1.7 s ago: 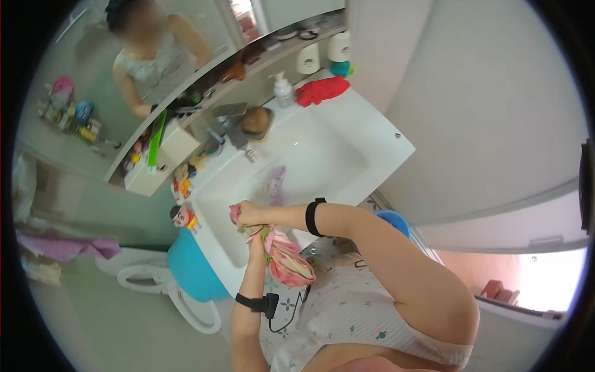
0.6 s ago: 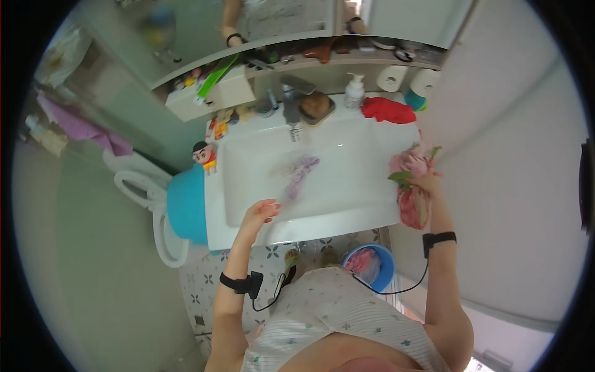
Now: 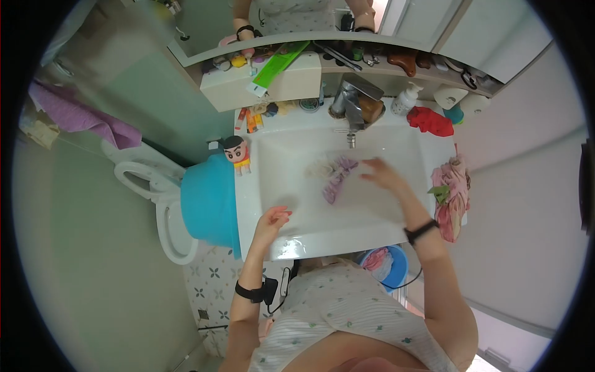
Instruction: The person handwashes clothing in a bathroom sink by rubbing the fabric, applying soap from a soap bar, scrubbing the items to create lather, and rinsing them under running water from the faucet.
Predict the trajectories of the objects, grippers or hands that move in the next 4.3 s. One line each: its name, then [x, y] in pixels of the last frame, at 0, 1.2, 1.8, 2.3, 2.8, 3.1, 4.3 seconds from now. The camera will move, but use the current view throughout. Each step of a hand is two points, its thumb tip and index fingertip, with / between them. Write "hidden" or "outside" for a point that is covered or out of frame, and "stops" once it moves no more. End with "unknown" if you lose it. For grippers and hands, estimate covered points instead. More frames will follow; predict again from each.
white sock: hidden [340, 182] [341, 172] [339, 164] [332, 161] [328, 165] [310, 170]
left hand: [285, 215]/[285, 208] [331, 191]/[335, 177] [332, 171]/[328, 163] [336, 160]/[336, 157] [322, 155]/[323, 151] [317, 157]/[319, 152] [308, 160]/[302, 154]
right hand: [361, 178]/[363, 162] [351, 185]/[352, 181] [345, 160]/[344, 161] [348, 150]/[345, 150] [344, 149]/[338, 149] [337, 163]/[331, 158] [322, 195]/[320, 190]

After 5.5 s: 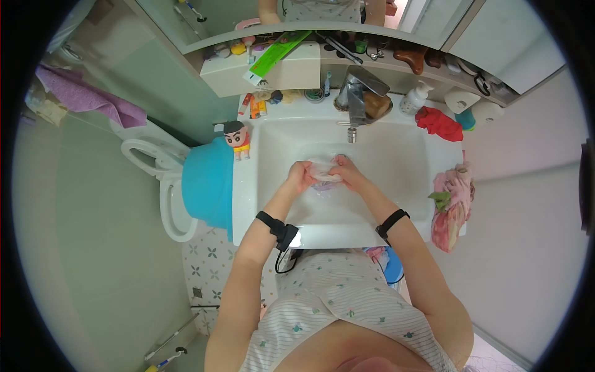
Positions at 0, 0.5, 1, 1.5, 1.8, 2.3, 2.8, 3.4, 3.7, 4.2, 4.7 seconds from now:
white sock: [323, 172] [327, 173] [331, 173] [337, 171] [348, 169] [337, 182] [355, 187] [351, 176] [316, 195] [286, 205] [286, 205]
white sock: hidden hidden hidden hidden hidden hidden hidden hidden [323, 172] [315, 170] [327, 158]
left hand: [311, 162]/[316, 163] [323, 172]/[320, 167] [323, 166]/[315, 167] [318, 168]/[316, 161] [333, 166]/[333, 159] [318, 170]/[315, 164] [327, 155]/[329, 146] [316, 154]/[314, 152] [280, 163]/[277, 160] [299, 178]/[296, 169] [311, 158]/[312, 160]
right hand: [329, 169]/[329, 163] [333, 169]/[336, 164] [333, 167]/[336, 162] [331, 170]/[332, 165] [345, 162]/[349, 159] [334, 171]/[333, 167] [337, 173]/[326, 161] [352, 158]/[343, 160] [338, 193]/[343, 195] [316, 164]/[316, 160] [347, 149]/[342, 151]

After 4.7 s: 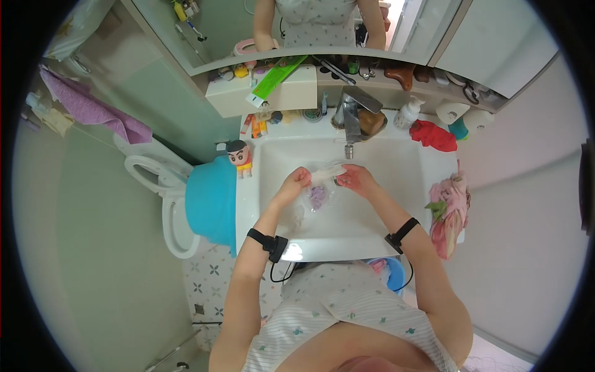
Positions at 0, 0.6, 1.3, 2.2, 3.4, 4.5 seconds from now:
white sock: [325, 174] [329, 179] [325, 176] [330, 189] [319, 188] [312, 186]
left hand: [311, 175]/[311, 177] [324, 175]/[324, 181] [309, 166]/[318, 162] [325, 184]/[325, 181] [317, 175]/[322, 166] [274, 178]/[273, 182]
right hand: [345, 165]/[340, 167] [324, 182]/[329, 178] [340, 167]/[330, 166] [335, 182]/[340, 174] [334, 185]/[320, 178] [354, 176]/[350, 177]

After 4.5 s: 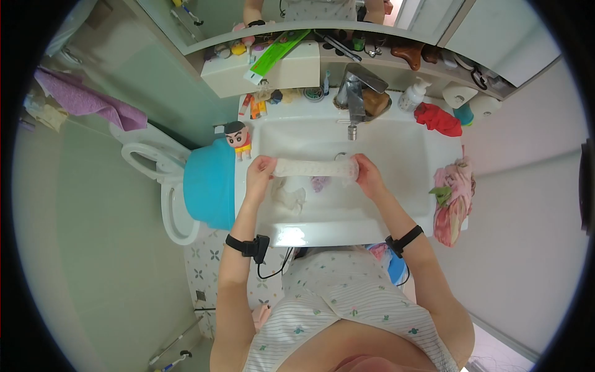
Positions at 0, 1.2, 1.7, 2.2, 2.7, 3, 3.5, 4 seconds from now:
white sock: [314, 168] [315, 208] stops
lilac sock: [319, 183] [319, 168] [327, 165] [332, 171] [336, 158] [327, 167] [325, 161] [321, 170]
left hand: [274, 160]/[273, 163] [307, 184]/[306, 171] [321, 163]/[319, 164] [332, 169]/[327, 165] [332, 158]/[327, 154] [315, 162]/[312, 154] [312, 159]/[306, 151] [315, 152]/[317, 150]
right hand: [357, 158]/[353, 158] [323, 165]/[320, 165] [337, 168]/[338, 166] [341, 159]/[337, 163] [343, 157]/[347, 152] [332, 164]/[337, 160] [330, 159]/[334, 156] [327, 167]/[321, 162]

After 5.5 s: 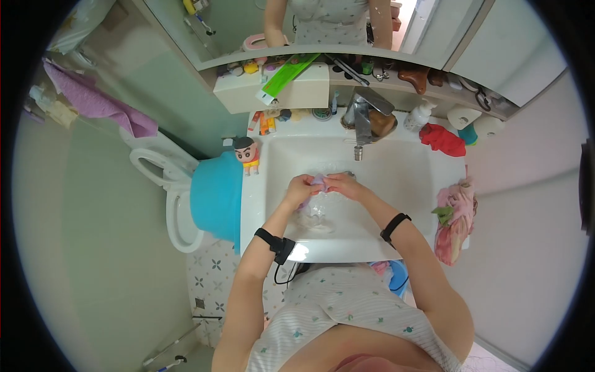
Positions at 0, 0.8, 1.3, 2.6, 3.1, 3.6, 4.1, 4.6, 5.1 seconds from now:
lilac sock: [318, 182] [324, 185] [325, 181] [334, 181] [330, 181] [325, 183] [329, 184] [326, 179] [327, 185]
left hand: [318, 186]/[315, 181] [322, 180]/[323, 182] [311, 176]/[315, 177] [328, 185]/[323, 180] [326, 179]/[324, 173] [317, 168]/[320, 167] [330, 178]/[327, 172] [325, 169]/[326, 169] [298, 172]/[296, 181]
right hand: [326, 177]/[322, 183] [331, 180]/[329, 182] [340, 177]/[338, 177] [341, 179]/[344, 172] [334, 178]/[343, 178] [340, 175]/[336, 175] [341, 177]/[343, 174] [341, 178]/[329, 174] [354, 177]/[357, 185]

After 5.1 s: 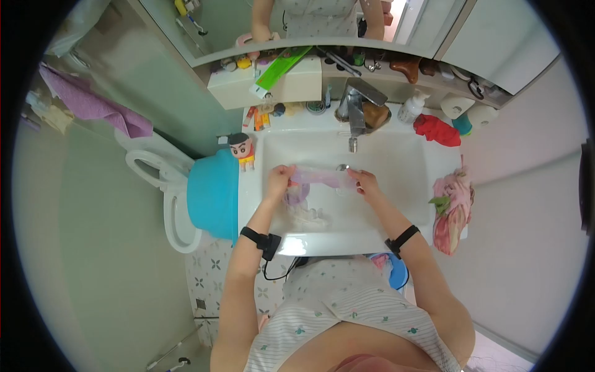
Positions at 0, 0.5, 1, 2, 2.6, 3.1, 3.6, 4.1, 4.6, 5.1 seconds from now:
white sock: [311, 220] [311, 220] [319, 202] [331, 170] [321, 192] [332, 172] [345, 173] [340, 168] [321, 167] hidden
lilac sock: [297, 194] [299, 185] [335, 170] [381, 132] [375, 141] [370, 147] [387, 161] [381, 170] [361, 158] [345, 185]
lilac sock: [323, 178] [304, 187] [339, 185] [361, 169] [355, 171] [351, 172] [354, 174] [341, 182] [331, 177] [322, 180]
brown soap bar: [375, 114] [375, 114] [375, 114] [375, 114] [375, 114] [375, 114] [375, 114] [372, 113] [389, 139] [335, 170]
left hand: [293, 165]/[292, 174] [296, 207]/[298, 187] [313, 202]/[324, 186] [315, 173]/[322, 161] [320, 192]/[321, 187] [330, 173]/[334, 167] [332, 164]/[344, 169] [334, 166]/[344, 170] [318, 165]/[334, 162] [325, 174]/[334, 169]
right hand: [349, 169]/[353, 177] [310, 201]/[305, 179] [353, 187]/[348, 180] [363, 161]/[360, 158] [351, 179]/[347, 172] [354, 169]/[348, 169] [359, 169]/[351, 158] [372, 115]/[386, 98] [389, 132]/[389, 123] [329, 180]/[335, 162]

